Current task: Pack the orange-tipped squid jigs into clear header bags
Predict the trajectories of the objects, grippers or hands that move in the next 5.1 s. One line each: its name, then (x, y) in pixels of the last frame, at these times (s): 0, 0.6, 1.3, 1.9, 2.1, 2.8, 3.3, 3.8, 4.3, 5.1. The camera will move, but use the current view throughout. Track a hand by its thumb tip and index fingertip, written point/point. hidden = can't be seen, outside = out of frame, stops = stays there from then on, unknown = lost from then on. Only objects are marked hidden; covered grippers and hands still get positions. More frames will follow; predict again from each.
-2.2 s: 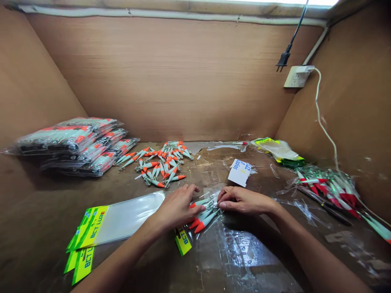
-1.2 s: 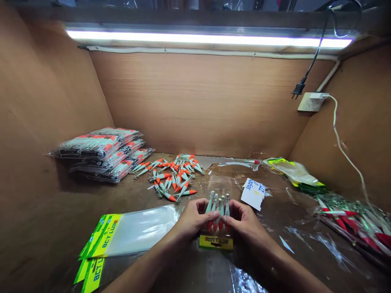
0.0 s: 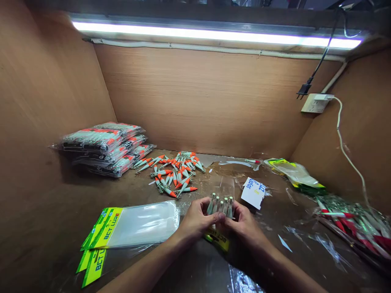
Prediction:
clear header bag filled with squid jigs: (219, 221) (217, 223) (217, 233) (221, 223) (222, 223) (217, 220) (217, 219) (218, 218) (219, 219) (219, 227)
left hand: (225, 216)/(222, 210) (222, 211)/(220, 208) (227, 221)/(223, 219) (225, 217)/(222, 212) (224, 213)/(221, 215) (222, 214)/(221, 209) (222, 212)/(221, 209) (218, 206)/(216, 206) (219, 209)/(217, 206) (223, 219)/(222, 215)
right hand: (220, 215)/(217, 209) (221, 212)/(222, 199) (232, 205)/(234, 206) (222, 216)/(217, 210) (223, 214)/(218, 210) (224, 210)/(216, 208) (226, 210)/(224, 210) (224, 208)/(223, 212) (224, 208)/(223, 210) (233, 199)/(227, 193)

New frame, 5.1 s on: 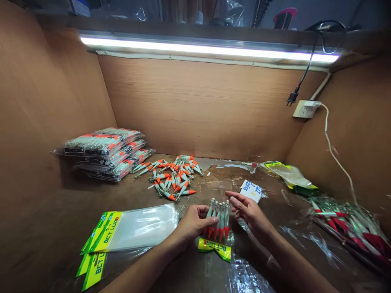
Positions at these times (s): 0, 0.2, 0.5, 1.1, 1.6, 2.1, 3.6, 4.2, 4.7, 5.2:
clear header bag filled with squid jigs: (217, 228) (219, 230) (219, 232) (218, 240) (216, 238) (218, 234) (210, 244) (211, 239) (214, 249) (215, 248)
left hand: (220, 219)/(220, 217) (222, 220)/(218, 219) (222, 220)/(217, 222) (223, 225)/(216, 222) (222, 223)/(213, 218) (224, 225)/(222, 214) (226, 238)/(220, 236) (223, 231)/(220, 232) (220, 209)/(223, 219) (216, 205)/(220, 208)
right hand: (230, 200)/(225, 196) (230, 203)/(228, 204) (232, 200)/(230, 197) (229, 207)/(228, 211) (229, 207)/(226, 209) (230, 203)/(225, 203) (230, 215)/(231, 220) (231, 208)/(230, 207) (224, 213)/(224, 216) (227, 204)/(226, 192)

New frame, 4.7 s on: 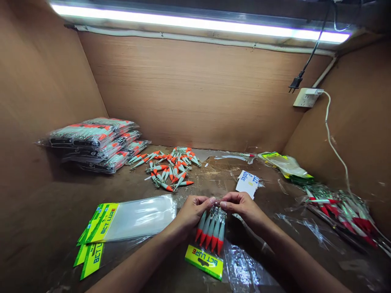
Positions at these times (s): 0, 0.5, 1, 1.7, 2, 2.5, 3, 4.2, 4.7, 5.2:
clear header bag filled with squid jigs: (211, 237) (212, 236) (210, 239) (211, 221) (211, 227) (210, 236) (208, 238) (208, 245) (191, 241) (154, 227)
left hand: (217, 199)/(221, 209) (214, 195)/(217, 197) (211, 197)/(216, 201) (203, 188)/(206, 183) (208, 193)/(211, 191) (206, 205)/(207, 207) (208, 215)/(211, 209) (207, 240)/(204, 205) (186, 221)/(182, 209) unknown
right hand: (222, 203)/(221, 206) (225, 194)/(223, 182) (212, 189)/(212, 193) (248, 173)/(243, 170) (218, 197)/(217, 198) (217, 206)/(216, 208) (221, 208)/(220, 211) (230, 223)/(220, 211) (232, 200)/(230, 185) (243, 184)/(234, 178)

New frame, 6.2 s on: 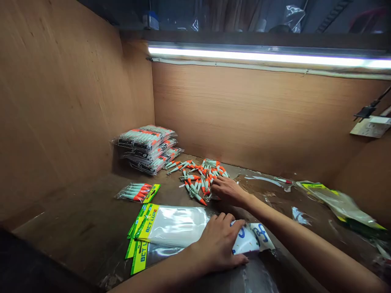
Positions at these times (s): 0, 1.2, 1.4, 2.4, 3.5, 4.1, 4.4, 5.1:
white card sleeve with blue lettering: (250, 238) (254, 240) (256, 242) (252, 230) (253, 242) (254, 235) (247, 232) (251, 236)
orange-tipped squid jig: (214, 189) (257, 248) (259, 249) (255, 235) (260, 254) (261, 246) (257, 247) (259, 252)
orange-tipped squid jig: hidden hidden (216, 188) (268, 223) (259, 246) (260, 238) (257, 240) (257, 244)
orange-tipped squid jig: (216, 198) (216, 198) (216, 198) (216, 198) (216, 200) (260, 225) (259, 229) (257, 239)
left hand: (250, 266)/(247, 224) (249, 260)/(248, 216) (249, 260)/(250, 221) (244, 246)/(242, 208) (243, 261)/(250, 223) (243, 251)/(247, 212) (241, 252)/(245, 210) (242, 259)/(246, 213)
right hand: (216, 194)/(213, 193) (252, 209)/(248, 212) (224, 192)/(220, 194) (282, 223)/(273, 215) (222, 202)/(223, 202) (273, 231)/(273, 232) (256, 229)/(255, 235) (225, 166)/(227, 164)

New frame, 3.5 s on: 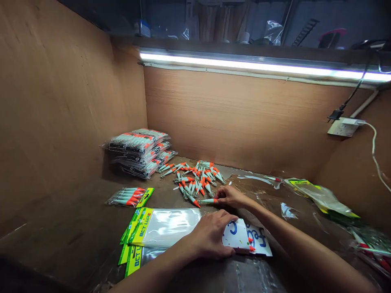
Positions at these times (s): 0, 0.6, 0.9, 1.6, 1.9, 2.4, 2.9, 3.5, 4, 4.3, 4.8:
white card sleeve with blue lettering: (243, 236) (242, 229) (236, 228) (242, 232) (242, 234) (240, 226) (241, 231) (244, 234) (242, 226) (241, 225) (240, 231)
orange-tipped squid jig: (250, 248) (251, 240) (248, 241) (249, 246) (249, 247) (248, 237) (254, 246) (253, 249) (250, 239) (250, 237) (252, 245)
orange-tipped squid jig: (249, 241) (250, 233) (247, 235) (248, 239) (248, 241) (248, 232) (253, 239) (252, 242) (250, 233) (249, 231) (252, 238)
orange-tipped squid jig: (209, 201) (253, 222) (251, 225) (246, 233) (247, 235) (247, 228) (253, 234) (252, 236) (249, 227) (248, 225) (251, 232)
orange-tipped squid jig: hidden hidden hidden (217, 168) (234, 175) (261, 207) (252, 228) (251, 232) (247, 222) (247, 220) (250, 226)
orange-tipped squid jig: hidden hidden hidden (220, 179) (240, 189) (269, 190) (269, 190) (256, 176) (268, 195) (265, 207) (259, 221)
left hand: (235, 257)/(240, 220) (235, 247)/(238, 209) (233, 248)/(236, 207) (234, 254)/(237, 211) (235, 255)/(237, 211) (230, 242)/(234, 205) (234, 247)/(241, 208) (232, 250)/(241, 210) (231, 244)/(237, 204) (232, 240)/(235, 201) (235, 248)/(239, 206)
right hand: (215, 202)/(216, 202) (262, 225)/(262, 226) (247, 225)/(246, 230) (217, 167)/(219, 165) (237, 174)/(238, 175) (273, 210)/(269, 207) (247, 228)/(247, 228) (257, 176)/(257, 173) (274, 199)/(270, 192) (268, 212)/(265, 211) (250, 223)/(247, 221)

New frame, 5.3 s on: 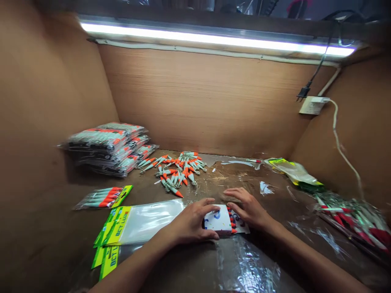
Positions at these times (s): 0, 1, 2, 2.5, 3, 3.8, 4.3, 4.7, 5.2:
white card sleeve with blue lettering: (222, 219) (235, 205) (237, 196) (231, 211) (230, 217) (227, 217) (226, 220) (223, 217) (228, 217)
empty clear header bag: (147, 223) (163, 205) (173, 210) (184, 219) (180, 217) (181, 218) (182, 219) (189, 215) (195, 217)
orange-tipped squid jig: (233, 231) hidden (234, 207) (230, 222) (225, 227) hidden hidden (216, 228) hidden
orange-tipped squid jig: (232, 225) hidden (234, 201) (229, 217) (224, 222) hidden hidden (216, 223) hidden
orange-tipped squid jig: (232, 220) hidden (233, 195) (228, 211) (224, 217) hidden hidden (215, 217) hidden
orange-tipped squid jig: (230, 214) hidden (232, 190) (226, 206) (223, 213) hidden hidden (215, 212) hidden
orange-tipped squid jig: (229, 209) hidden (237, 186) (235, 204) (232, 211) (224, 208) (223, 212) (223, 211) hidden
left hand: (216, 237)/(219, 209) (175, 182)/(171, 183) (199, 192)/(193, 194) (205, 207)/(206, 200) (214, 231)/(213, 215) (222, 234)/(219, 214) (221, 228)/(221, 227) (207, 227)/(208, 205) (227, 243)/(226, 200)
right hand: (228, 210)/(222, 198) (236, 224)/(229, 205) (251, 207)/(241, 179) (248, 222)/(231, 193) (246, 231)/(228, 195) (236, 234)/(225, 197) (232, 236)/(219, 209) (233, 236)/(223, 211) (235, 233)/(227, 208)

